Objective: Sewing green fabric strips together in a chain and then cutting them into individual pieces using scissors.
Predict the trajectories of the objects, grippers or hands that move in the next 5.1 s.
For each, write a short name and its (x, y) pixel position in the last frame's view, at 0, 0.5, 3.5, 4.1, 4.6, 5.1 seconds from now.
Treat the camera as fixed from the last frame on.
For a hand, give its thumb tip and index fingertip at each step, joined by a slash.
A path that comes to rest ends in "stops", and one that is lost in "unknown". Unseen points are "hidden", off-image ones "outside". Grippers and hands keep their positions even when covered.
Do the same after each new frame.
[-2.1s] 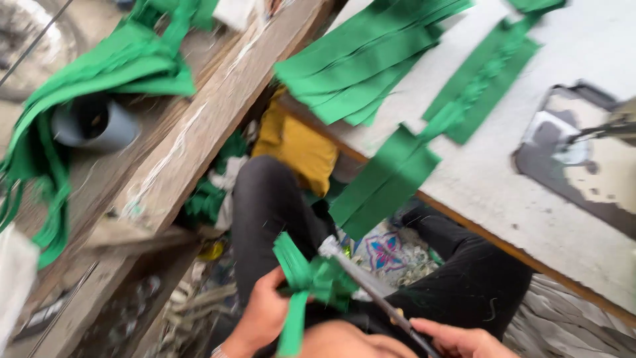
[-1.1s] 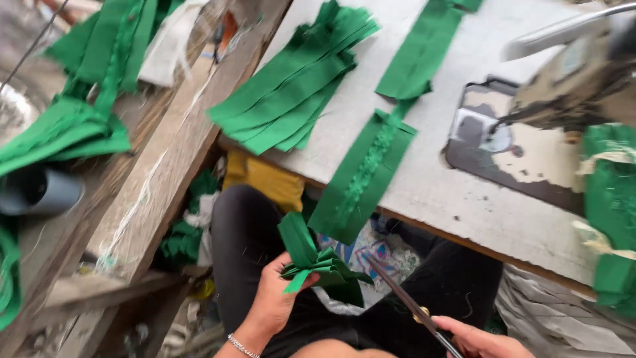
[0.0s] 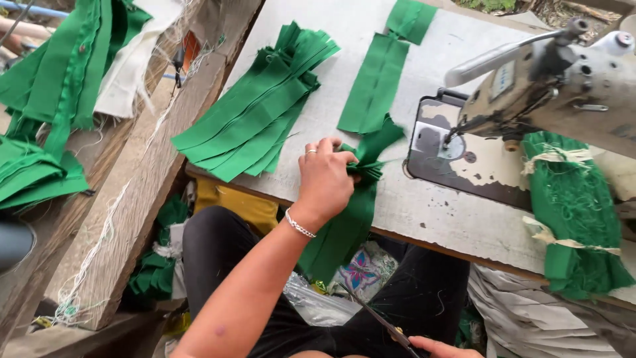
black-handled metal scissors: (401, 320) (438, 314) (402, 326) (367, 322) (368, 318) (397, 344)
chain of sewn green fabric strips: (373, 104) (374, 135) (371, 143) (370, 152) (368, 161) (379, 149)
bunch of cut green fabric strips: (356, 184) (313, 285) (252, 118) stops
bunch of cut green fabric strips: hidden hidden (318, 299) (311, 314) (309, 305) (290, 325)
left hand: (356, 180)/(354, 166) (301, 297)/(309, 289) (313, 282)/(301, 265) (314, 289)/(312, 275) (308, 291)/(311, 287) (299, 318)/(298, 311)

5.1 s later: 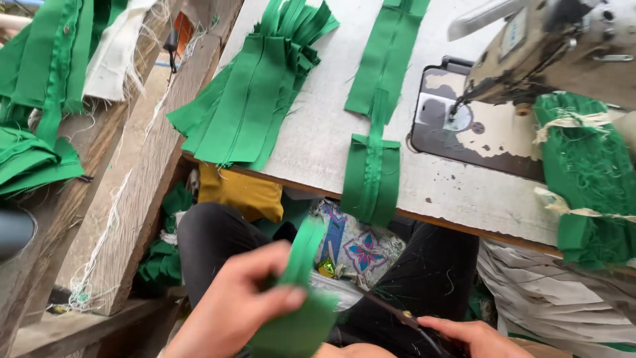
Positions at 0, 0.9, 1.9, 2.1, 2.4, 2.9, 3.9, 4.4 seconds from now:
black-handled metal scissors: (407, 319) (401, 316) hidden hidden hidden (376, 312) (374, 311) (397, 309)
chain of sewn green fabric strips: (378, 117) (358, 145) (376, 88) (376, 86) (359, 94) (352, 131) (353, 134) (361, 88)
bunch of cut green fabric strips: (296, 303) (309, 297) (345, 174) (349, 169) (303, 234) (298, 271) (297, 288) (337, 183)
left hand: (304, 295)/(303, 289) (289, 291)/(290, 294) (351, 172)/(340, 161) (358, 172)/(343, 160) (320, 250)/(296, 223) (308, 286)/(305, 271) (291, 305)/(281, 306) (341, 172)/(330, 161)

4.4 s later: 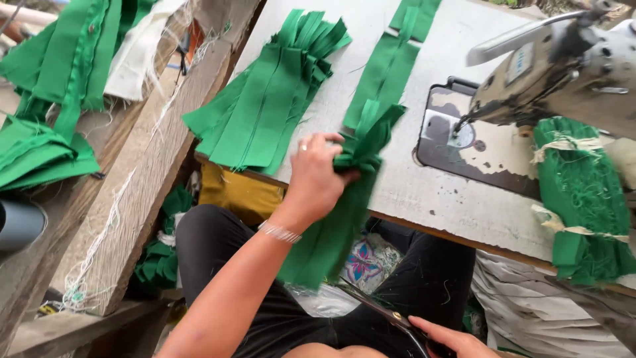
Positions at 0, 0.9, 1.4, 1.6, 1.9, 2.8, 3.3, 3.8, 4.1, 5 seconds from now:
black-handled metal scissors: (396, 318) (369, 321) (351, 324) (351, 324) (353, 324) hidden hidden hidden (378, 334) (406, 323)
chain of sewn green fabric strips: (378, 99) (360, 138) (357, 143) (361, 148) (357, 151) (364, 114) (364, 114) (360, 109) (346, 150) (368, 104)
bunch of cut green fabric strips: (348, 189) (286, 285) (289, 287) (285, 290) (292, 292) (258, 77) (263, 93) stops
bunch of cut green fabric strips: hidden hidden hidden hidden hidden hidden hidden (302, 244) (290, 289) (342, 180)
left hand: (353, 178)/(343, 167) (296, 294)/(284, 298) (289, 297)/(283, 304) (289, 296)/(277, 307) (290, 302)/(282, 306) (295, 33)/outside (348, 151)/(319, 132) (319, 256)/(311, 246) (305, 301)/(300, 289) (348, 171)/(340, 161)
right hand: outside/(411, 316) outside/(381, 322) outside/(360, 326) stops

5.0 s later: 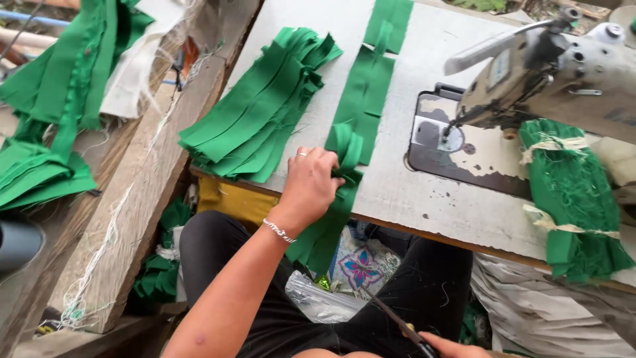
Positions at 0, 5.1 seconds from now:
black-handled metal scissors: (407, 329) (372, 315)
chain of sewn green fabric strips: (358, 114) (345, 138)
bunch of cut green fabric strips: (336, 189) (291, 287)
left hand: (342, 181)/(333, 170) (305, 304)/(299, 292)
right hand: outside/(418, 333) outside/(384, 318)

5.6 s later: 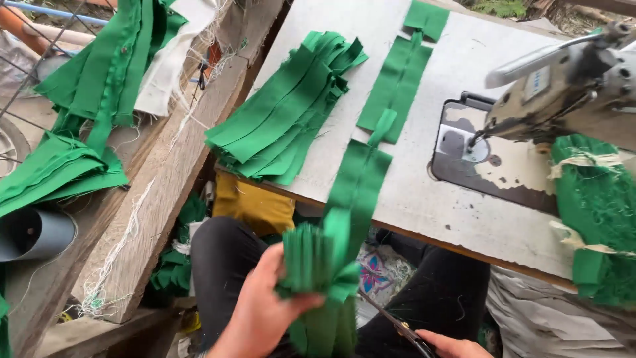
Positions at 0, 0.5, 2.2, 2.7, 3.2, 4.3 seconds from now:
black-handled metal scissors: (403, 329) (445, 319) hidden (389, 319) (387, 335) (431, 322)
chain of sewn green fabric strips: (376, 139) (398, 106) (393, 112) (373, 149) (376, 147) (398, 94)
bunch of cut green fabric strips: (318, 273) (361, 203) (345, 234) (314, 299) (323, 321) (368, 190)
left hand: (326, 294)/(312, 250) (363, 185)/(366, 179) (347, 259)/(331, 224) (323, 323)/(315, 300) (323, 344)/(323, 305) (362, 175)/(362, 163)
right hand: outside/(417, 330) (464, 348)/(457, 319) unknown

